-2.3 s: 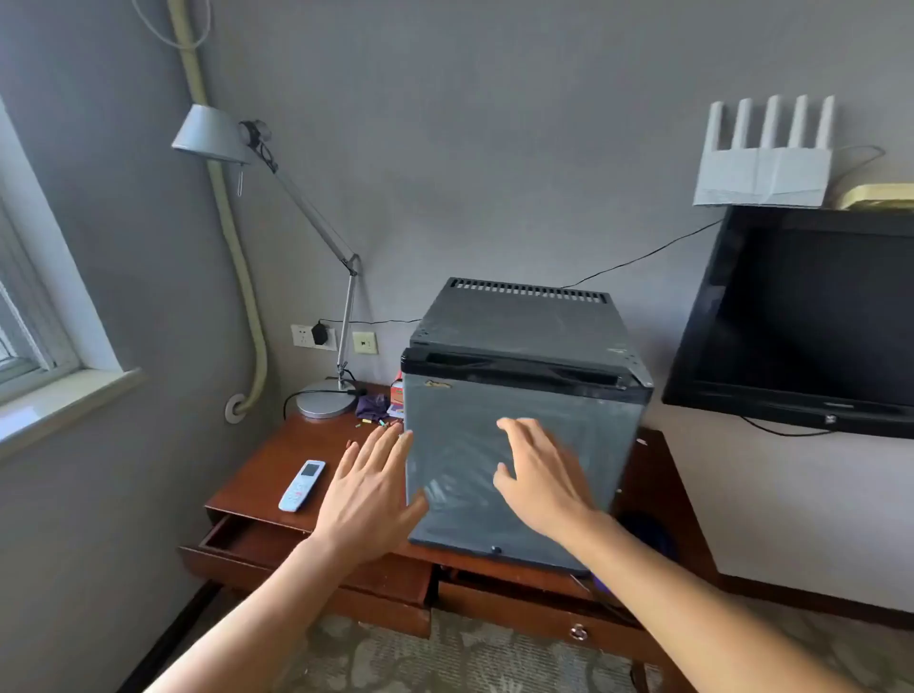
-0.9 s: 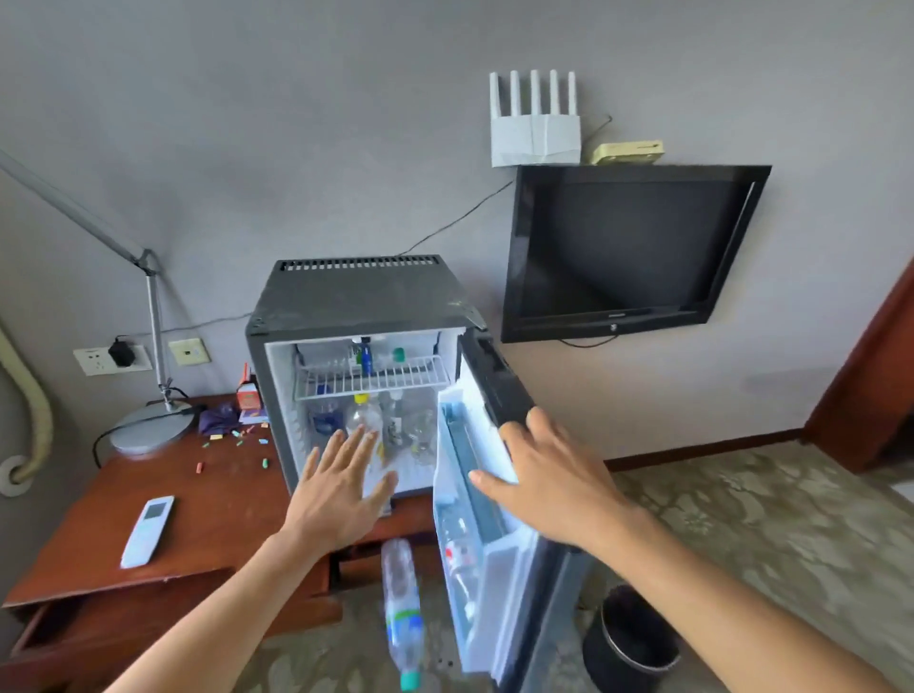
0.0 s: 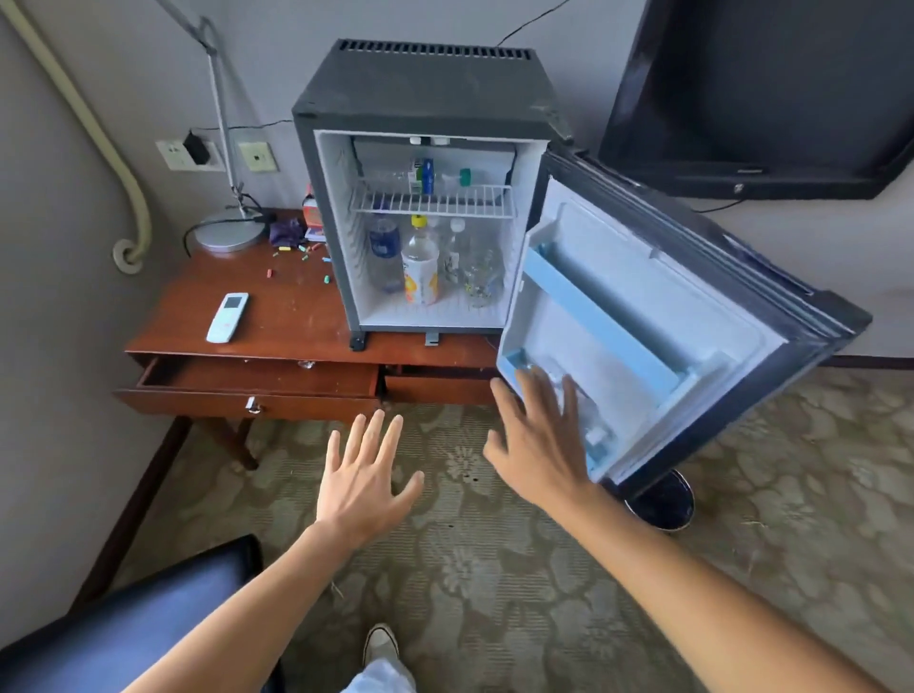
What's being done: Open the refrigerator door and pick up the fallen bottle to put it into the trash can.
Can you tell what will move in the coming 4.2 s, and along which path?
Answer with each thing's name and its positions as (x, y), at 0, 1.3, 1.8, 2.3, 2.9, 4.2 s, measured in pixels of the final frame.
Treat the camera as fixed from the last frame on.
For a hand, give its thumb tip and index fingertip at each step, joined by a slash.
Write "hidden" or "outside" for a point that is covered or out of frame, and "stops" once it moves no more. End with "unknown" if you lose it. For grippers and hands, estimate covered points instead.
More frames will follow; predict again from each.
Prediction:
clear bottle with green cap: hidden (366, 481) (382, 467) (416, 437) (414, 381) (368, 372)
white-capped bottle with red and white label: (588, 426) (588, 426) (588, 426) (588, 426) (573, 399) (377, 339)
left hand: (420, 469)/(395, 411) (349, 496)/(330, 470) (363, 540)/(347, 499) (407, 459)/(410, 413) (414, 399)/(410, 345) (363, 390)/(375, 339)
right hand: (497, 433)/(503, 386) (361, 507)/(369, 475) (359, 536)/(350, 511) (414, 417)/(426, 370) (553, 415)/(582, 398) (381, 252)/(400, 257)

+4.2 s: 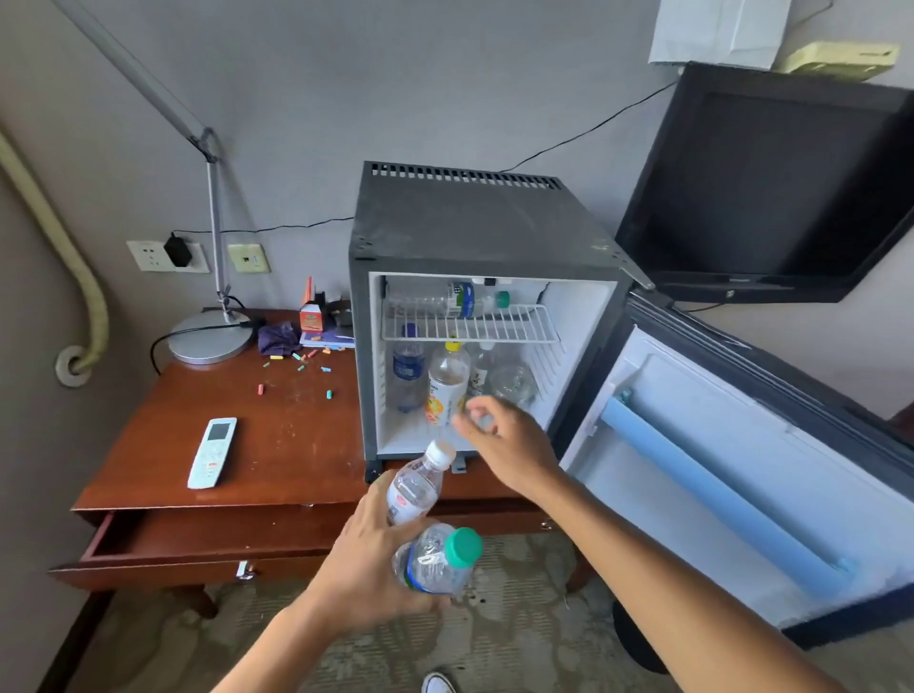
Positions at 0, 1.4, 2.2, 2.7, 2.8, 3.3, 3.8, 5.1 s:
clear bottle with green cap: (436, 560) (490, 651) outside outside (761, 669) (706, 647) (692, 651) (680, 596)
clear bottle with green cap: (460, 299) (528, 537) outside (831, 634) (805, 611) (721, 607) (699, 628) hidden
white-capped bottle with red and white label: (416, 487) (472, 574) outside (759, 626) (735, 607) (672, 603) (656, 610) (685, 633)
left hand: (454, 608)/(452, 524) outside/(511, 615) outside outside/(832, 655) (859, 684)/(795, 627) (764, 636)/(722, 606) (737, 647)/(706, 609) (712, 636)/(700, 580)
right hand: (455, 415)/(466, 409) (574, 607)/(576, 534) outside (859, 636)/(855, 624) (830, 618)/(827, 609) (747, 616)/(728, 602) (722, 635)/(705, 621) (729, 619)/(715, 591)

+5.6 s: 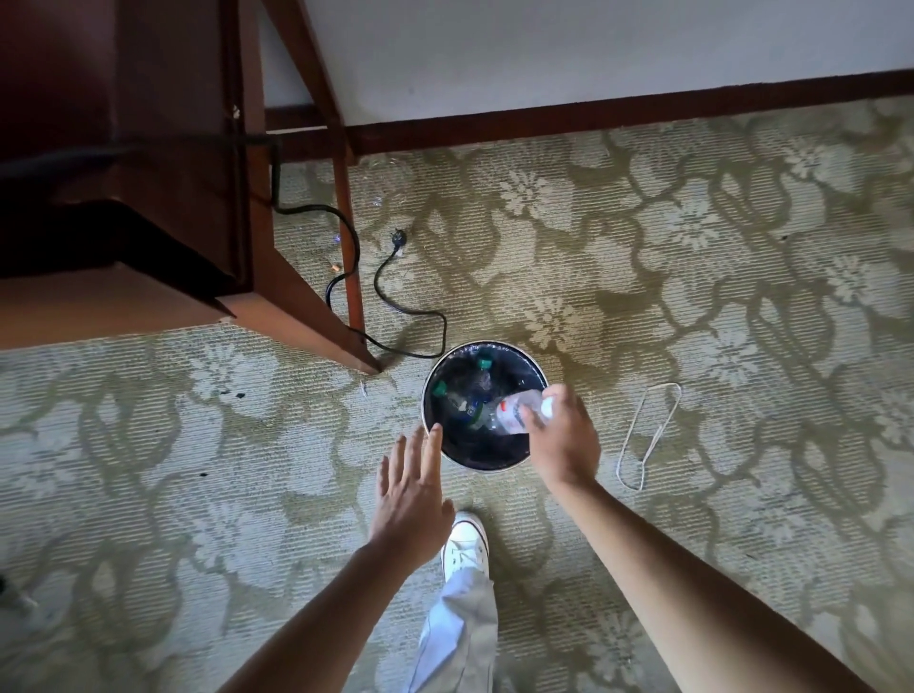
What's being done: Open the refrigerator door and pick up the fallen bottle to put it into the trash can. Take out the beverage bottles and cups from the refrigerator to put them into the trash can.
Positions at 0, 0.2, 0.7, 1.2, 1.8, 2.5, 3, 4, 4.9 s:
left hand: (447, 495)/(427, 418) (449, 500)/(424, 430) (479, 517)/(437, 427) unknown
right hand: (524, 406)/(546, 401) (526, 404)/(545, 371) (519, 451)/(548, 394) unknown

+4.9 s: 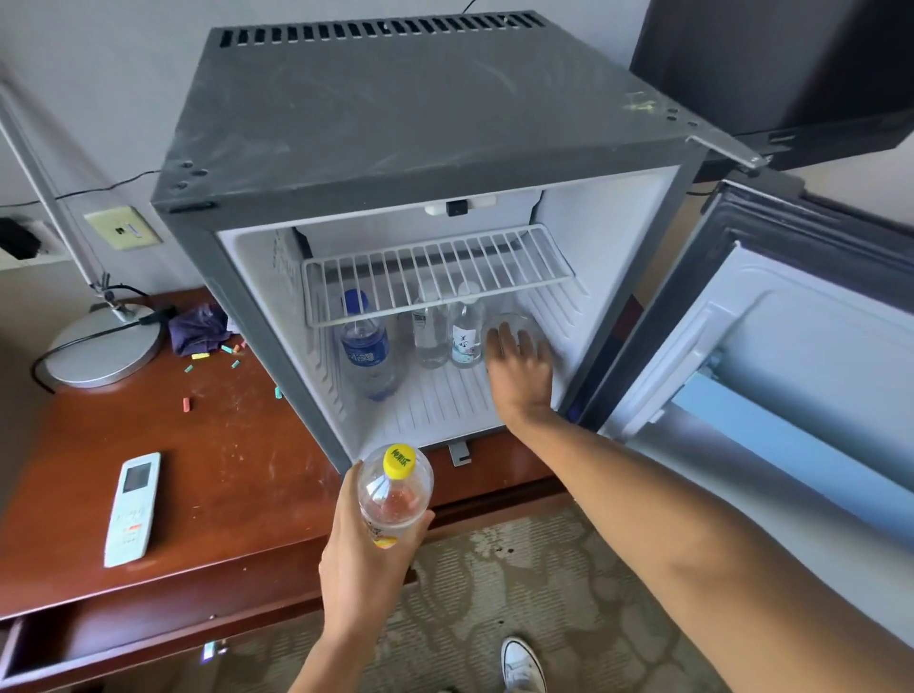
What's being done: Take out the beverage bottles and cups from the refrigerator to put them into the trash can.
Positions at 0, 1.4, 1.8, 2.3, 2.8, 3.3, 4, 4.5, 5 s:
juice bottle with yellow cap: (393, 494) outside (829, 623) (748, 548) (741, 553) (751, 536) (702, 521) stops
clear plastic cup: (514, 337) outside outside outside outside outside outside hidden hidden
left hand: (435, 514)/(375, 461) outside outside/(907, 588) (848, 550)/(801, 504) (830, 550)/(786, 508) (851, 537)/(770, 499) (856, 553)/(779, 520) outside/(859, 492) outside
right hand: (513, 368)/(503, 356) outside outside (846, 521)/(818, 504) (852, 524)/(826, 492) (823, 508)/(815, 492) (829, 502)/(821, 491) outside/(888, 469) outside

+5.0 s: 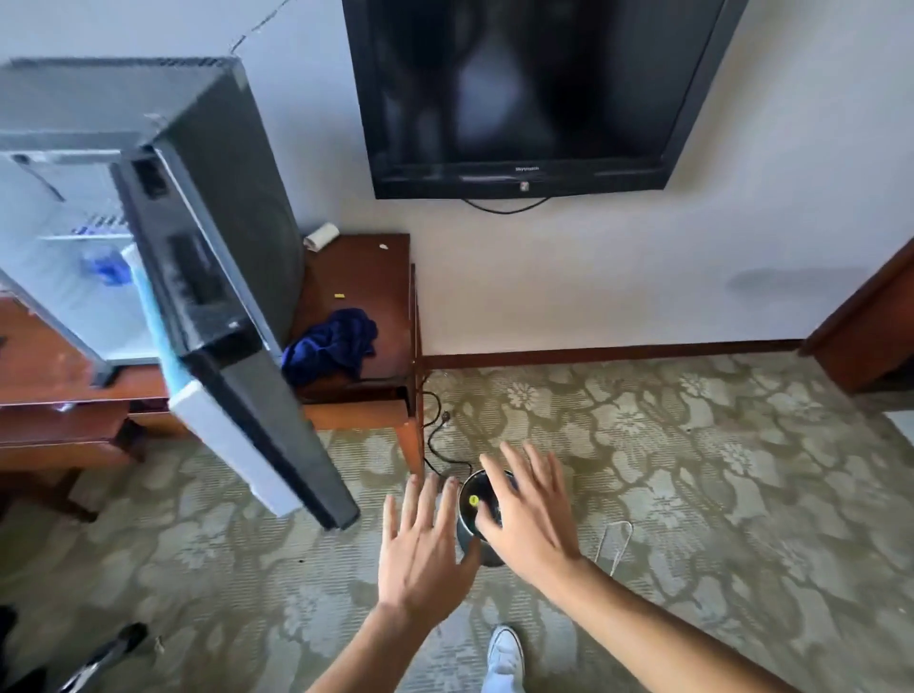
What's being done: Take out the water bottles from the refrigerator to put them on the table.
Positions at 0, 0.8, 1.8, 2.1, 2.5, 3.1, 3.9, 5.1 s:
white-capped water bottle with pale label: hidden (209, 276) (209, 276) (209, 276) (209, 287) (193, 320) (20, 376) (11, 295)
white-capped water bottle with red-striped label: hidden (186, 270) (186, 270) (186, 270) (186, 270) (197, 268) outside outside
left hand: (475, 552)/(448, 495) (26, 575)/outside (118, 360)/(115, 321) (156, 342)/(147, 303) (194, 303)/(167, 269) (209, 283)/(181, 268) (3, 392)/outside (0, 320)/outside
right hand: (483, 507)/(488, 461) (25, 569)/(30, 494) (142, 321)/(178, 289) (184, 297)/(227, 274) (194, 301)/(228, 281) (175, 335)/(208, 312) (5, 391)/(36, 360) outside/(33, 290)

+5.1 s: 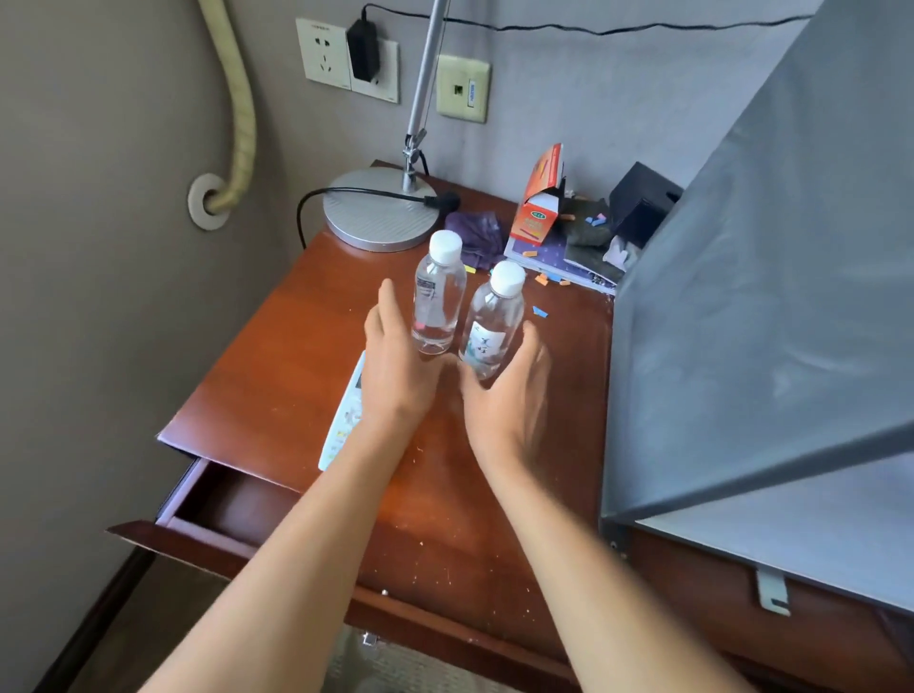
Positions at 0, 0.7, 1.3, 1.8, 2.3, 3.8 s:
water bottle with blue cap and label: (793, 395) (793, 395) (793, 395) (858, 519) (755, 670) hidden
left hand: (451, 359)/(386, 285) outside/(727, 622) (744, 485)/(780, 409) (819, 588)/(820, 504) outside/(678, 664) unknown
right hand: (461, 362)/(524, 326) (785, 681)/(794, 619) (881, 645)/(911, 599) outside (628, 655)/(740, 556) unknown

